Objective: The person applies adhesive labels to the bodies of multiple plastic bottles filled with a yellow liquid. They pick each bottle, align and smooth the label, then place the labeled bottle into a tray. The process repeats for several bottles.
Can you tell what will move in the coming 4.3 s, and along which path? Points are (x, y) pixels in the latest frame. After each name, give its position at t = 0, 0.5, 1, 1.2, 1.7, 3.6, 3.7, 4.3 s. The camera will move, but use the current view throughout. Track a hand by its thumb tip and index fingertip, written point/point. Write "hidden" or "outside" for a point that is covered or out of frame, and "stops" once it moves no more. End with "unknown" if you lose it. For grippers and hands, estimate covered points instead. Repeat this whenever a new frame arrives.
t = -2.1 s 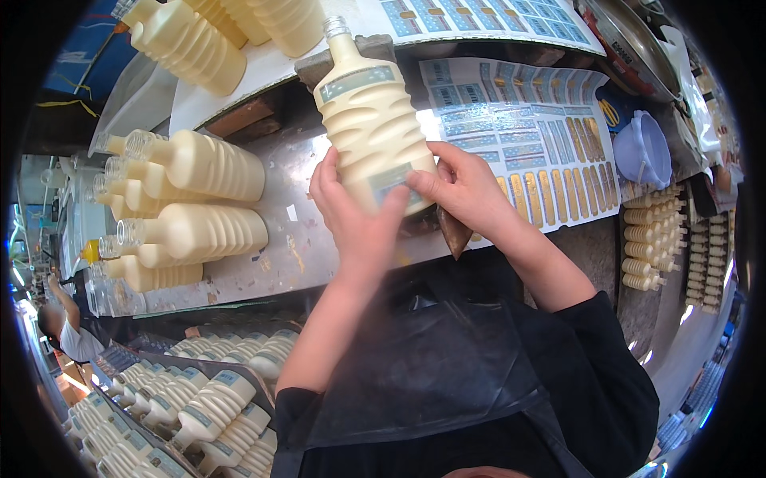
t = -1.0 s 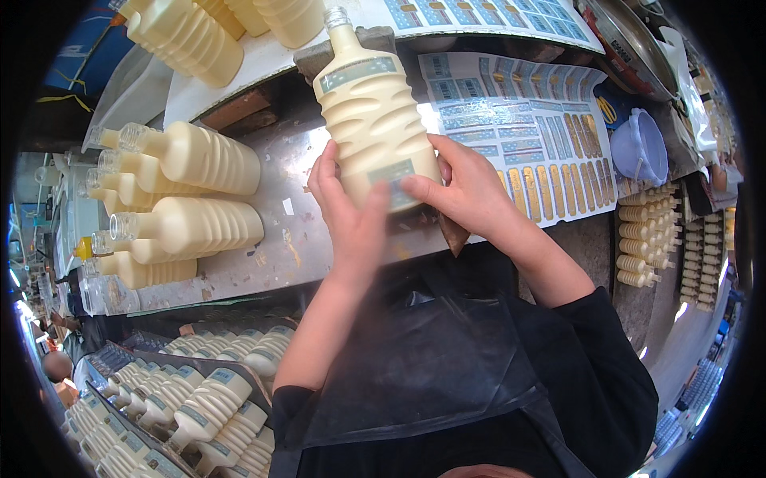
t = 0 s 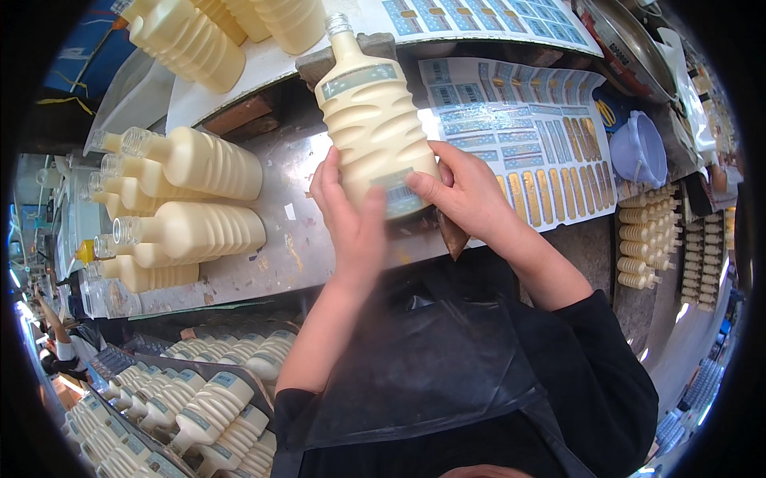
ribbed cream bottle: (375, 128) (373, 127) (375, 128) (372, 127) (373, 130) (350, 128) (349, 130) (374, 123)
brown scraper card: (452, 234) (449, 233) (462, 193) (417, 170) (428, 175) (391, 204) (389, 211) hidden
left hand: (377, 188)/(331, 151) (376, 188)/(331, 151) (393, 209)/(336, 157) (393, 207)/(333, 155) (353, 194)/(335, 162) (375, 208)/(320, 161) (373, 208)/(316, 162) (378, 204)/(389, 173)
right hand: (409, 178)/(418, 153) (407, 176)/(417, 151) (444, 136)/(433, 132) (419, 180)/(409, 148) (444, 178)/(434, 162) (422, 224)/(405, 208) (419, 233)/(403, 220) (495, 243)/(491, 227)

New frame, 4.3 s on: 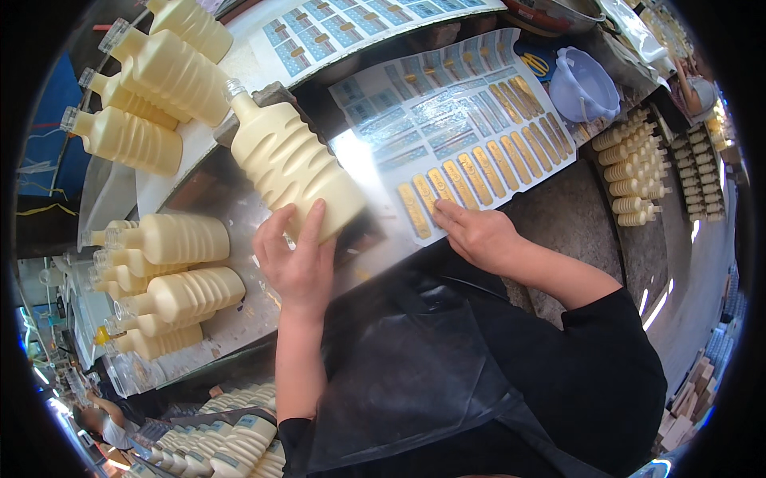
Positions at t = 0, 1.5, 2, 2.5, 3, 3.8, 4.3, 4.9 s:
brown scraper card: hidden (336, 158) (332, 162) (331, 166) (345, 143) (344, 147) (333, 129) (271, 159)
long gold label: (429, 198) (273, 135) (271, 140) (273, 141) (274, 141) stops
left hand: (323, 234)/(316, 205) (246, 150)/(245, 153) (255, 136)/(242, 138) (252, 140)/(244, 138) (249, 142)/(243, 138) (252, 140)/(247, 140) (249, 142)/(247, 139) (237, 158)/(249, 143)
right hand: (454, 234)/(444, 220) (287, 121)/(300, 125) (284, 124)/(299, 127) (283, 126)/(298, 130) (297, 107)/(300, 112) (288, 111)/(291, 115) (307, 84)/(298, 98) (306, 150)/(286, 141)

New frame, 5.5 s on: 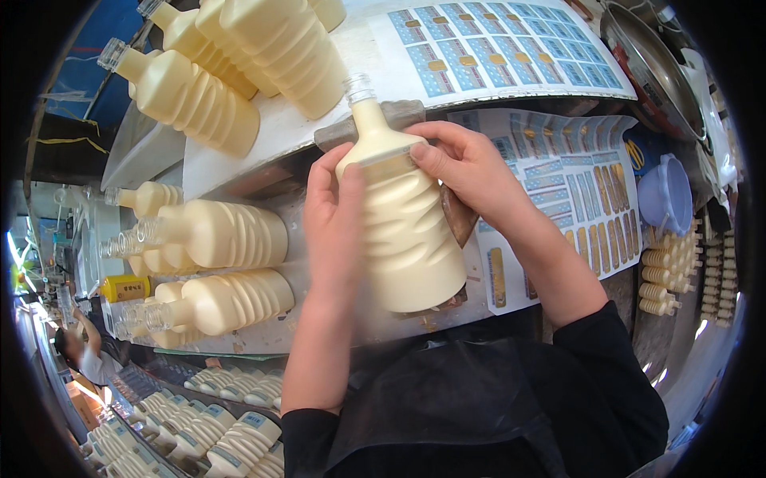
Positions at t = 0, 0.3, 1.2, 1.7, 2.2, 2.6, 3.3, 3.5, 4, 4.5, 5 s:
brown scraper card: (458, 215) (462, 216) (467, 209) (466, 209) (467, 209) (467, 207) (466, 210) (466, 212) (457, 191) (440, 161) (382, 171)
left hand: (346, 163)/(355, 147) (349, 162)/(357, 150) (352, 162)/(355, 152) (347, 166)/(358, 155) (354, 161)/(355, 158) (340, 162)/(356, 156) (353, 161)/(356, 157) (344, 162)/(353, 157) (329, 167)/(347, 153) (343, 161)/(351, 155) (332, 169)/(351, 156)
right hand: (410, 150)/(405, 138) (410, 150)/(405, 140) (420, 148)/(412, 138) (420, 147)/(411, 136) (421, 146)/(412, 136) (421, 145)/(413, 135) (421, 148)/(412, 137) (419, 148)/(410, 136) (446, 128)/(427, 125) (447, 154)/(444, 122) (411, 200)/(393, 190)

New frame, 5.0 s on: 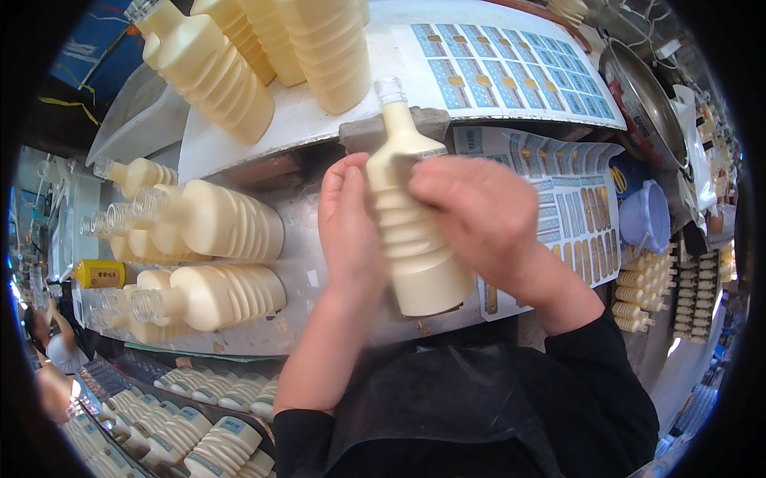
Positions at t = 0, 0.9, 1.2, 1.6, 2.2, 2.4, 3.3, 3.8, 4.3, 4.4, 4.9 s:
ribbed cream bottle: (418, 217) (420, 220) (417, 219) (411, 222) (413, 219) (405, 223) (408, 211) (408, 213) (408, 200) (411, 205) (408, 206)
brown scraper card: (409, 171) (401, 166) (414, 139) (370, 142) (440, 113) (415, 121) (486, 145) hidden hidden hidden hidden
long gold label: hidden hidden (405, 173) (403, 172) (401, 171) (399, 170) (393, 166) (394, 163) (399, 153) stops
blue label with gold emblem: (552, 90) (552, 90) (552, 90) (552, 90) (552, 90) (552, 90) (552, 90) (552, 98) (424, 303) (429, 294) (430, 279)
left hand: (347, 166)/(365, 156) (342, 170)/(362, 160) (369, 175)/(366, 156) (317, 182)/(349, 166) (380, 167)/(363, 159) (375, 164)/(359, 158) (395, 235)/(345, 199) (406, 273)/(352, 221) (425, 305)/(358, 244) (422, 304)/(357, 238) (403, 268)/(363, 232)
right hand: (431, 201)/(421, 189) (420, 172)/(412, 146) (429, 149)/(424, 120) (392, 168)/(385, 147) (451, 117)/(449, 83) (433, 125)/(432, 90) (502, 130)/(494, 113) (559, 129)/(556, 117) (483, 296)/(471, 293) (486, 294)/(469, 289) (486, 268)/(472, 261)

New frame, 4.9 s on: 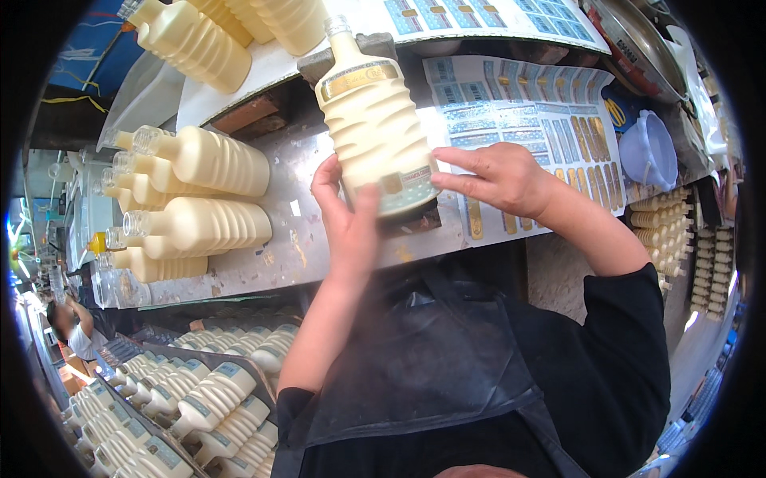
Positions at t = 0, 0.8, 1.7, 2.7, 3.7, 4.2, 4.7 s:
brown scraper card: hidden (466, 226) (465, 228) (463, 182) (453, 179) (455, 224) (460, 220)
left hand: (370, 182)/(336, 156) (369, 184)/(341, 154) (373, 189)/(340, 154) (373, 186)/(340, 152) (342, 191)/(341, 163) (349, 186)/(340, 164) (351, 185)/(342, 163)
right hand: (462, 184)/(443, 174) (421, 175)/(415, 158) (422, 173)/(415, 156) (457, 143)/(439, 141) (463, 167)/(463, 147) (419, 169)/(414, 146) (423, 169)/(420, 151)

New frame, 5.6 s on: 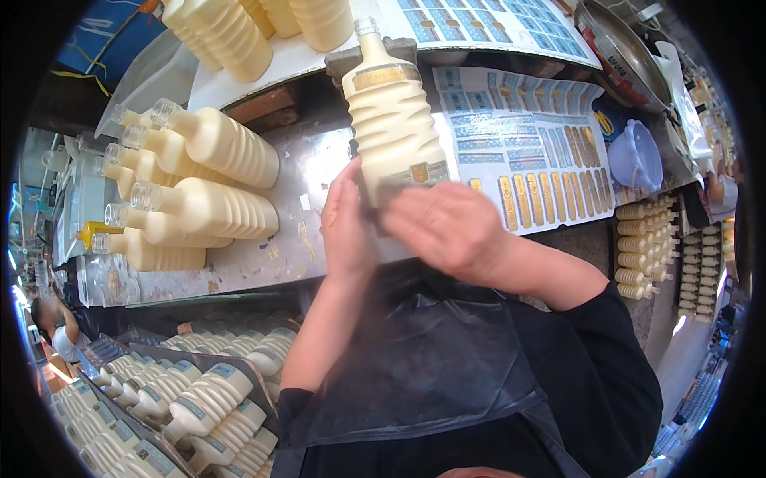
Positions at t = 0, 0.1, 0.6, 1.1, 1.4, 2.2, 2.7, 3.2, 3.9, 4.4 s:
brown scraper card: (393, 197) (397, 193) (412, 178) (438, 190) (458, 191) (436, 189) (443, 171) (428, 202) hidden hidden
blue label with gold emblem: (415, 177) (416, 180) (396, 186) (399, 185) (410, 182) (388, 185) (397, 187) (402, 183) (408, 176) (409, 179)
left hand: (346, 179)/(361, 157) (341, 181)/(364, 155) (336, 187)/(360, 165) (377, 180)/(350, 161) (386, 175)/(347, 155) (403, 174)/(342, 150) (370, 174)/(339, 149) (366, 179)/(346, 153) (350, 187)/(354, 166) (337, 186)/(358, 168)
right hand: (413, 230)/(404, 217) (403, 243)/(394, 228) (415, 191)/(417, 169) (449, 182)/(456, 159) (464, 175)/(467, 160) (451, 175)/(453, 158) (457, 160)/(455, 138) (444, 206)/(452, 196) (403, 237)/(390, 222) (376, 247)/(367, 237)

